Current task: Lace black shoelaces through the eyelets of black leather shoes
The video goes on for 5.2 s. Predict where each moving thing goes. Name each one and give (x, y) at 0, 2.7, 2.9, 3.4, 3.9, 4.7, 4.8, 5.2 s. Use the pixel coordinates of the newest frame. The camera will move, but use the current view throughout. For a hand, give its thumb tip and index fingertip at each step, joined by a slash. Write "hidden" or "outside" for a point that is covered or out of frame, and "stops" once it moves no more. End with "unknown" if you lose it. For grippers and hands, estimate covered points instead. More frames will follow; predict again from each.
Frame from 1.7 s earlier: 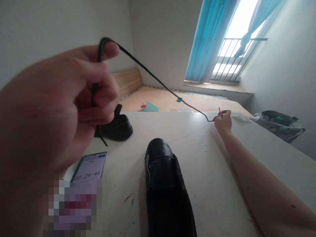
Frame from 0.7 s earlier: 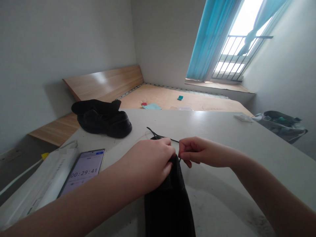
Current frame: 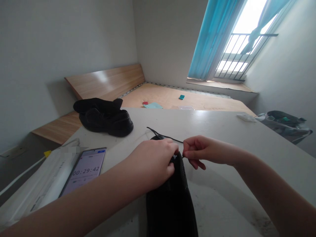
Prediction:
black shoelace: (174, 140) (165, 142) (165, 136) hidden hidden (127, 175) (127, 178) (133, 184)
left hand: (172, 164)/(173, 162) (168, 120)/(181, 117) (177, 128)/(186, 117) (174, 127)/(181, 125) (150, 152)/(142, 164) (131, 158)/(123, 165) (133, 159)/(125, 167) (141, 158)/(136, 168)
right hand: (180, 157)/(188, 159) (177, 141)/(171, 154) (164, 156)/(158, 154) (152, 150)/(156, 161) (146, 161)/(159, 165) (156, 166)/(153, 160) (157, 166)/(151, 159) (152, 158)/(150, 162)

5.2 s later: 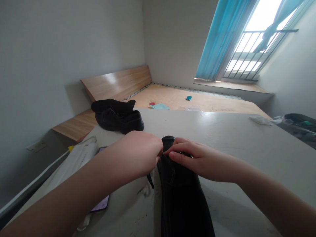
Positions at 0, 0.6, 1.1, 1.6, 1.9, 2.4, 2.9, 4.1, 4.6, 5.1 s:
black shoelace: (150, 180) (175, 151) (194, 155) (188, 150) (186, 148) (187, 148) (186, 145) (204, 145) (191, 155) (221, 149)
black leather shoe: (183, 188) (184, 187) (184, 187) (184, 187) (184, 187) (184, 187) (184, 187) (186, 182) (186, 184) (186, 186)
left hand: (157, 156)/(151, 166) (154, 161)/(152, 168) (193, 129)/(189, 137) (176, 133)/(180, 135) (182, 134)/(178, 139) (184, 133)/(182, 142) (186, 123)/(185, 129) (190, 222)/(192, 218) unknown
right hand: (167, 156)/(164, 160) (176, 140)/(176, 145) (188, 125)/(193, 132) (186, 126)/(184, 126) (181, 130)/(182, 126) (180, 130)/(182, 129) (181, 129)/(176, 135) (225, 128)/(236, 164) unknown

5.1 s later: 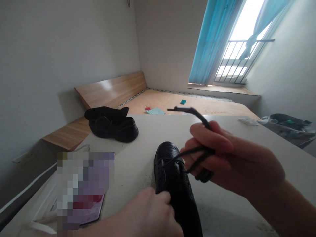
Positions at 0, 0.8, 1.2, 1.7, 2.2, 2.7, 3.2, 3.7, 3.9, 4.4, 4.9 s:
black shoelace: (194, 151) (178, 144) (171, 157) (177, 158) (155, 169) (157, 168) (158, 166) (167, 160) (170, 157) (182, 148) (190, 159)
left hand: (169, 232)/outside (158, 96)/(152, 128) unknown
right hand: (205, 127)/(225, 157) (219, 95)/(219, 103) (248, 79)/(258, 83) (185, 134)/(186, 146) (170, 164)/(164, 169) (160, 171)/(166, 178) (168, 175)/(166, 169) (169, 166)/(164, 169) (169, 172)/(164, 173) (186, 134)/(193, 142) (181, 144)/(184, 148)

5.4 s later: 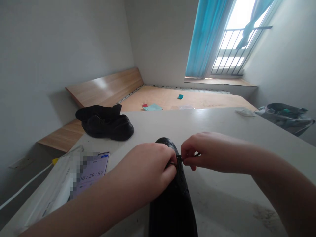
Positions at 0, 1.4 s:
black shoelace: (180, 158) (173, 156)
left hand: (172, 166)/(174, 174) (166, 115)/(154, 138)
right hand: (190, 161)/(195, 171) (178, 119)/(189, 142)

